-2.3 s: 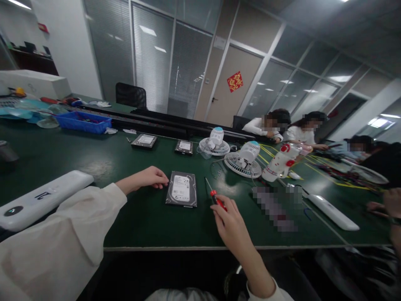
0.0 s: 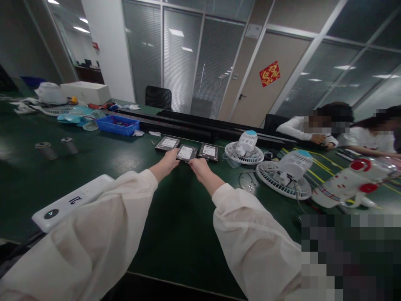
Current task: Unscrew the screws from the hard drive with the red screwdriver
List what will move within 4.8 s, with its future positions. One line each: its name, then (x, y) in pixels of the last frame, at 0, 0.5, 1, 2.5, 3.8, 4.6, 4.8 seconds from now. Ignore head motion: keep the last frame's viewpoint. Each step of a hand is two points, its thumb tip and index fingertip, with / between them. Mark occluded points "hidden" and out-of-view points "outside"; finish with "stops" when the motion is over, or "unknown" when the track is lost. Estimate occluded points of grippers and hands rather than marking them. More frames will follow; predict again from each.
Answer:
hard drive with white label: (168, 144) (168, 144) (169, 144) (161, 175) (213, 239) (214, 235) (214, 235)
right hand: (188, 152)/(189, 154) (191, 150)/(192, 151) (209, 167)/(209, 155) (265, 220)/(255, 210) (247, 188)/(243, 188) (248, 189)/(243, 187) (245, 188)/(241, 187)

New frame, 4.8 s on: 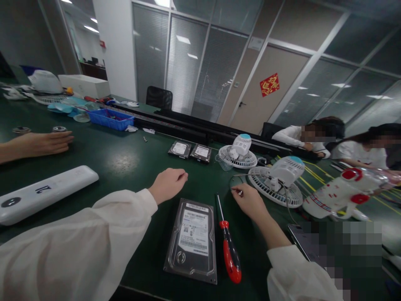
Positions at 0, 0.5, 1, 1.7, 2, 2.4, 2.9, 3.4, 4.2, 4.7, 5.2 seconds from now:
left hand: (186, 174)/(185, 183) (191, 179)/(190, 188) (195, 184)/(191, 194) (195, 189)/(193, 197) stops
right hand: (234, 191)/(231, 190) (234, 192)/(230, 193) (233, 193)/(231, 196) (213, 198)/(213, 201) (211, 203)/(211, 207) (211, 207)/(211, 210) (211, 207)/(211, 208) (208, 209)/(208, 207) (210, 206)/(210, 209) (208, 205)/(208, 208) (211, 203)/(208, 205)

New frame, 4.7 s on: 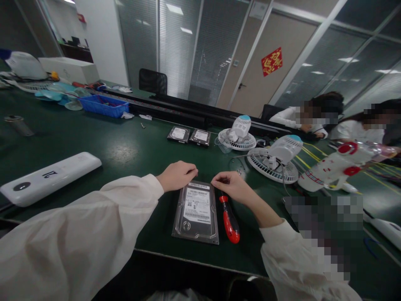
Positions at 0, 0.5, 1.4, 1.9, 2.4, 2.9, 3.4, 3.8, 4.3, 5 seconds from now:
red and black screwdriver: (225, 206) (225, 206) (225, 206) (225, 206) (225, 206) (225, 206) (222, 204) (223, 208) (229, 198) (272, 152)
left hand: (196, 170)/(195, 178) (197, 170)/(195, 178) (197, 170)/(195, 178) (197, 170)/(195, 178) (197, 170)/(195, 178) (197, 170)/(196, 178) (209, 190)/(209, 183) (213, 195)/(212, 185) stops
right hand: (210, 183)/(210, 186) (213, 182)/(210, 184) (211, 183)/(211, 186) (213, 184)/(211, 187) (212, 185)/(210, 186) (217, 181)/(214, 182) (241, 218)/(217, 219) (236, 215)/(217, 214) (238, 201)/(224, 198) (273, 143)/(310, 132)

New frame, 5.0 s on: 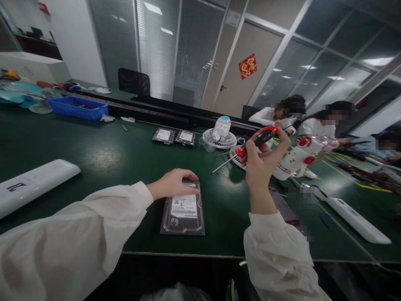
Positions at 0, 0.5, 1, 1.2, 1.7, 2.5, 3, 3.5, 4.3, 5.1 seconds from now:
red and black screwdriver: (246, 148) (225, 153) (223, 153) (223, 154) (219, 152) (215, 150) (217, 150) (218, 151) (217, 150) (220, 152)
right hand: (245, 140)/(273, 129) (221, 150)/(249, 129) (220, 150)/(244, 131) (220, 150)/(244, 131) (213, 144)/(234, 128) (221, 132)/(225, 120) (222, 133)/(224, 115) (216, 136)/(226, 117) (221, 135)/(226, 122) (228, 133)/(231, 116)

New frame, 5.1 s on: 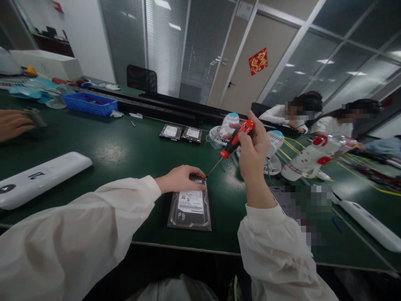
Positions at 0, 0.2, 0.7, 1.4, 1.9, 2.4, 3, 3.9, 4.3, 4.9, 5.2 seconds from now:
right hand: (238, 129)/(242, 112) (233, 129)/(243, 113) (233, 130)/(241, 121) (231, 133)/(239, 116) (230, 134)/(247, 115) (229, 134)/(243, 112) (227, 134)/(247, 118) (229, 134)/(242, 115) (227, 135)/(244, 117) (230, 133)/(243, 115) (233, 133)/(243, 115)

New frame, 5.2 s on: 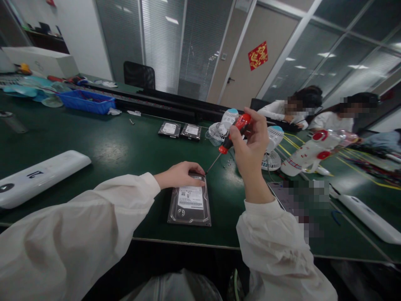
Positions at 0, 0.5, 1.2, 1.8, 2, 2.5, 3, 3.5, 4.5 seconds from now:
right hand: (231, 129)/(241, 110) (231, 129)/(241, 110) (241, 126)/(244, 109) (230, 129)/(246, 116) (237, 128)/(248, 116) (236, 132)/(246, 119) (232, 129)/(245, 115) (231, 130)/(245, 118) (229, 130)/(243, 112)

